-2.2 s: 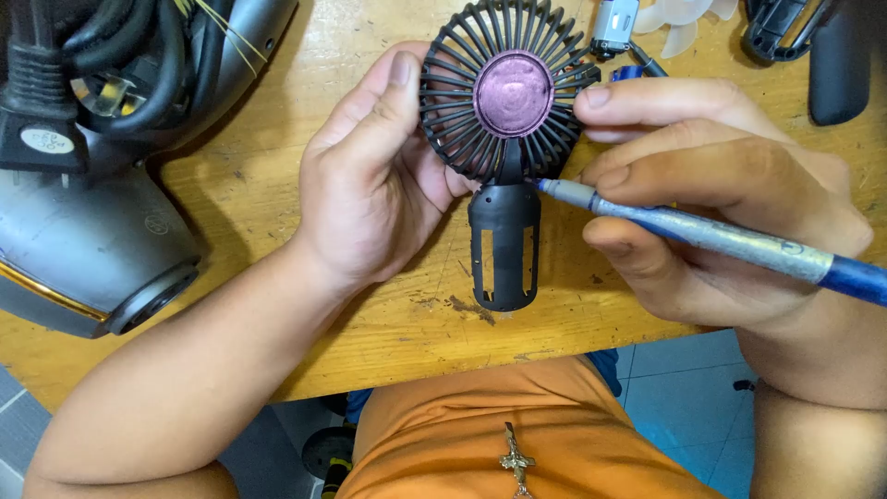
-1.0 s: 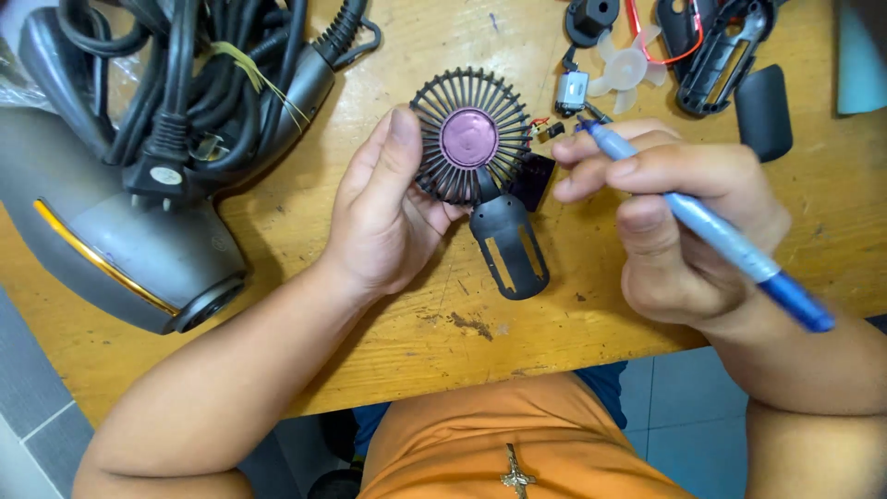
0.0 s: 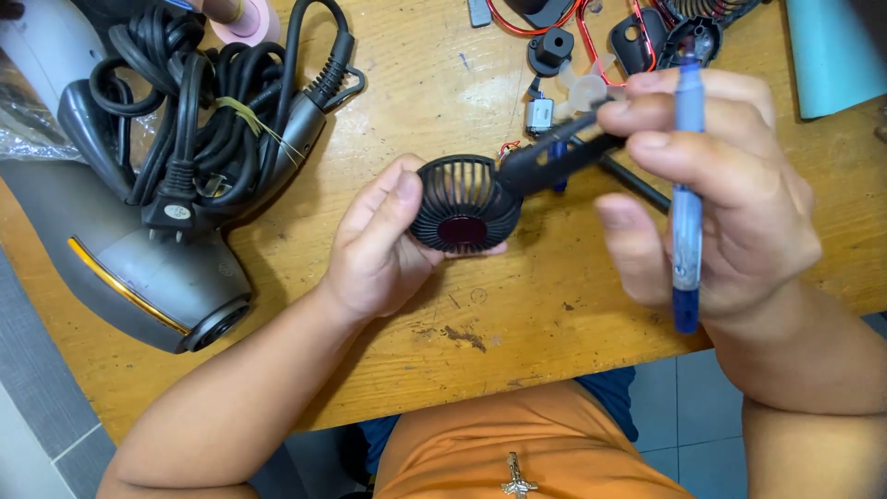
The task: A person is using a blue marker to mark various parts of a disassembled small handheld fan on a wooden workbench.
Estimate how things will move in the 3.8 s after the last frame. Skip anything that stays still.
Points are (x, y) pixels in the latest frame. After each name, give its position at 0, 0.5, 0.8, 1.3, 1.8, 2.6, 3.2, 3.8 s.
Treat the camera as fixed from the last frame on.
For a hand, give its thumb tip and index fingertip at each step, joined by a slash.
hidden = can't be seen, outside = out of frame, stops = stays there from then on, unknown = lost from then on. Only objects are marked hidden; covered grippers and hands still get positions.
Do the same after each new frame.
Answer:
black fan housing with round grille and handle: (502, 183) (521, 189) (494, 169) (476, 174) (483, 182) (486, 190) (490, 194) (492, 196)
blue marker pen: (687, 191) (684, 251) (673, 294) (607, 285) (611, 288) (615, 290) (620, 293) (623, 290)
left hand: (415, 183)/(434, 203) (474, 247)/(500, 216) (459, 230)/(478, 199) (468, 245)/(463, 235) (476, 251)/(463, 242) (479, 253)/(461, 253) (480, 258)/(468, 252) (479, 260)/(468, 252)
right hand: (615, 201)/(647, 147) (655, 289)/(638, 220) (685, 336)/(599, 259) (547, 272)/(564, 240) (543, 269)/(561, 238) (544, 269)/(565, 236) (551, 276)/(571, 242) (553, 263)/(572, 235)

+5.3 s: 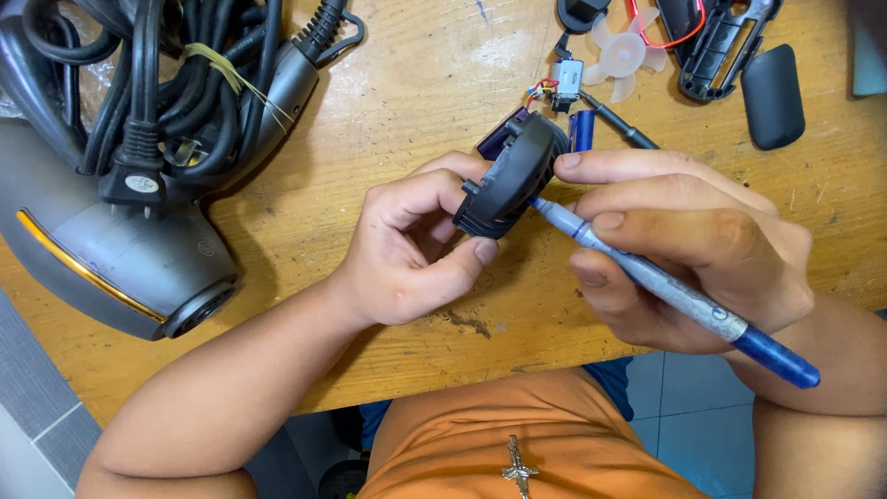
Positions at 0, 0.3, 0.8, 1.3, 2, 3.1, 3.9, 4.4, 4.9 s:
blue marker pen: (672, 291) (679, 287) (674, 288) (663, 294) (691, 283) (691, 268) (665, 276) stops
left hand: (491, 245)/(475, 237) (490, 246)/(466, 240) (490, 246)/(474, 237) (492, 244)/(478, 237) (486, 239)/(472, 232) (467, 223)/(476, 204) (471, 228)/(479, 208) stops
right hand: (585, 259)/(611, 223) (595, 251)/(626, 215) (590, 255)/(616, 220) (575, 266)/(605, 231) (607, 259)/(622, 215) (598, 243)/(614, 212) (577, 246)/(601, 215) stops

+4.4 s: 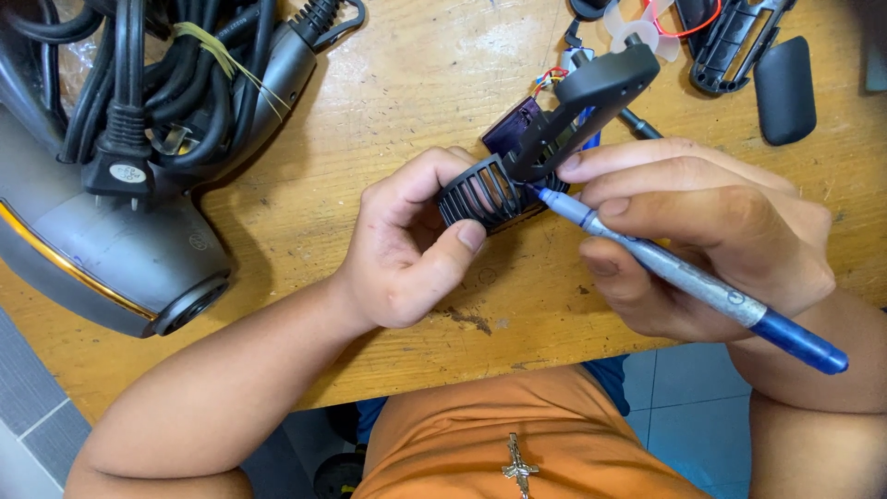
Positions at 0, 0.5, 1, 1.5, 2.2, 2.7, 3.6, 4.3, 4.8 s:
black fan housing with round grille and handle: (531, 159) (529, 160) (528, 156) (530, 154) (531, 154) (531, 152) (523, 139) (519, 133) (518, 133)
blue marker pen: (687, 277) (686, 279) (696, 271) (699, 276) (706, 271) (699, 266) (695, 269) (681, 267) (688, 273)
left hand: (477, 225)/(484, 201) (477, 224)/(486, 200) (472, 220)/(484, 197) (472, 219)/(482, 198) (473, 219)/(483, 197) (475, 218)/(485, 196) (467, 208)/(482, 191) (460, 203)/(483, 182) (459, 201)/(486, 182)

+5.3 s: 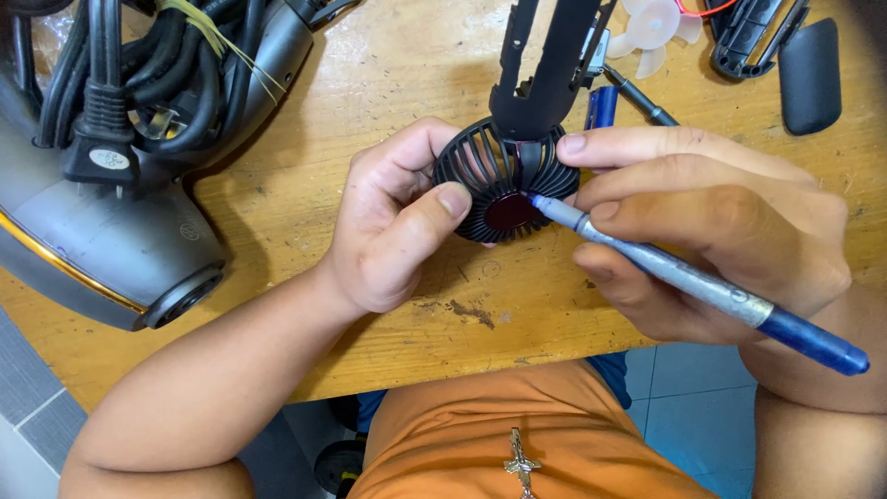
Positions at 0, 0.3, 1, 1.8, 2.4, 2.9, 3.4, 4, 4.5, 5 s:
black fan housing with round grille and handle: (527, 119) (528, 117) (534, 126) (542, 131) (544, 138) stops
blue marker pen: (696, 280) (697, 275) (716, 282) (716, 272) (719, 272) (736, 275) (741, 279) (747, 280) (745, 273) (747, 266)
left hand: (464, 192)/(493, 167) (465, 192)/(492, 167) (470, 201)/(492, 179) (471, 206)/(490, 185) (475, 211)/(489, 190) (479, 213)/(489, 196) (477, 213)/(490, 195) (477, 214)/(492, 193) (480, 213)/(490, 196) (477, 209)/(495, 186)
right hand: (586, 252)/(606, 223) (592, 247)/(611, 213) (601, 249)/(624, 218) (601, 243)/(628, 206) (603, 242)/(630, 204) (618, 241)/(637, 208) (615, 243)/(637, 215) (616, 247)/(641, 217) (614, 241)/(640, 211) (617, 235)/(637, 205)

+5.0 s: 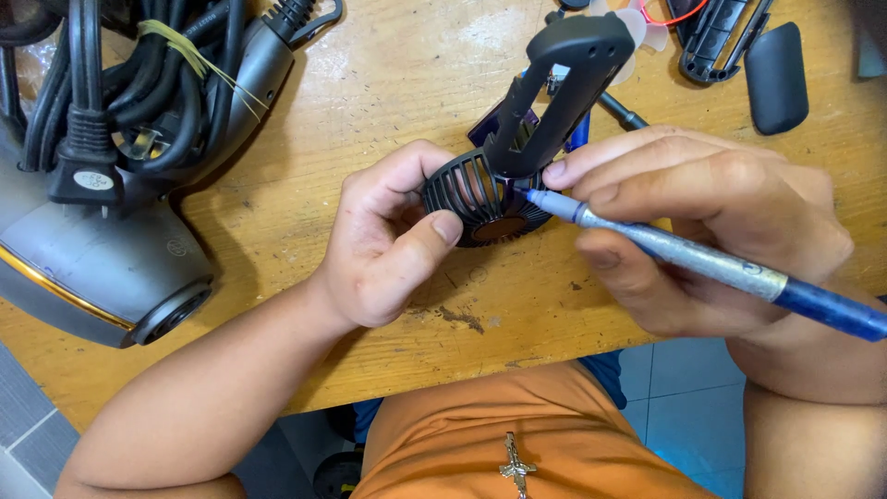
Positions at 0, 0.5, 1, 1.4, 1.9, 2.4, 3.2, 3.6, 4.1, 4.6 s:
black fan housing with round grille and handle: (521, 150) (509, 140) (505, 129) (503, 128) (505, 129) (507, 131) (508, 132) (505, 131) (507, 137) (507, 139)
blue marker pen: (708, 263) (693, 271) (676, 273) (678, 267) (685, 265) (684, 270) (698, 273) (705, 277) (699, 275) (696, 279)
left hand: (456, 217)/(473, 193) (448, 211)/(468, 192) (445, 205)/(470, 182) (445, 202)/(471, 182) (445, 202)/(469, 185) (446, 203)/(471, 183) (447, 202)/(472, 182) (444, 206)/(470, 181) stops
right hand: (587, 237)/(605, 208) (578, 246)/(595, 215) (564, 246)/(582, 222) (566, 247)/(589, 216) (572, 243)/(593, 214) (576, 249)/(597, 216) (591, 246)/(608, 216) (595, 252)/(613, 214) (590, 248)/(609, 215) (589, 251)/(606, 221)

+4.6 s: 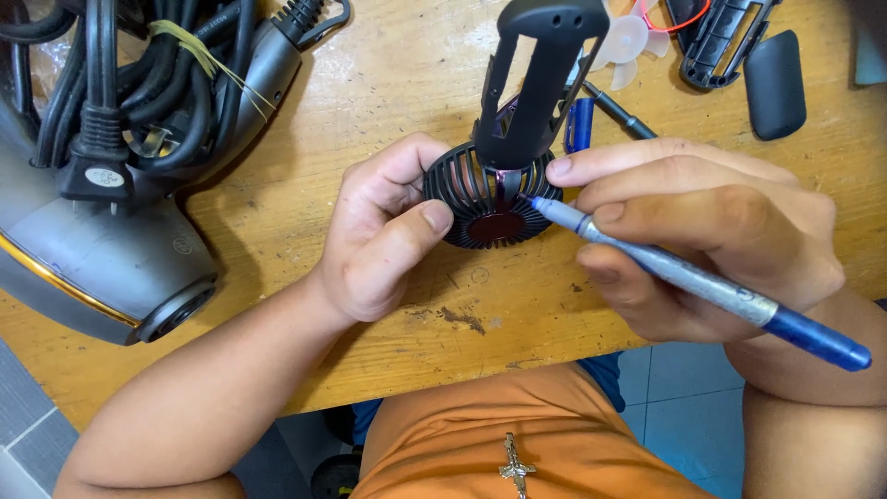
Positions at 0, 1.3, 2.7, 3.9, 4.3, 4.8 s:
blue marker pen: (697, 280) (698, 282) (712, 268) (692, 287) (680, 286) (681, 283)
left hand: (448, 210)/(475, 190) (447, 216)/(468, 200) (450, 219)/(474, 199) (448, 218)/(463, 204) stops
right hand: (592, 251)/(609, 222) (593, 253)/(612, 224) (601, 237)/(623, 205) (587, 260)/(606, 230) (579, 262)/(594, 230) (578, 259)/(599, 226)

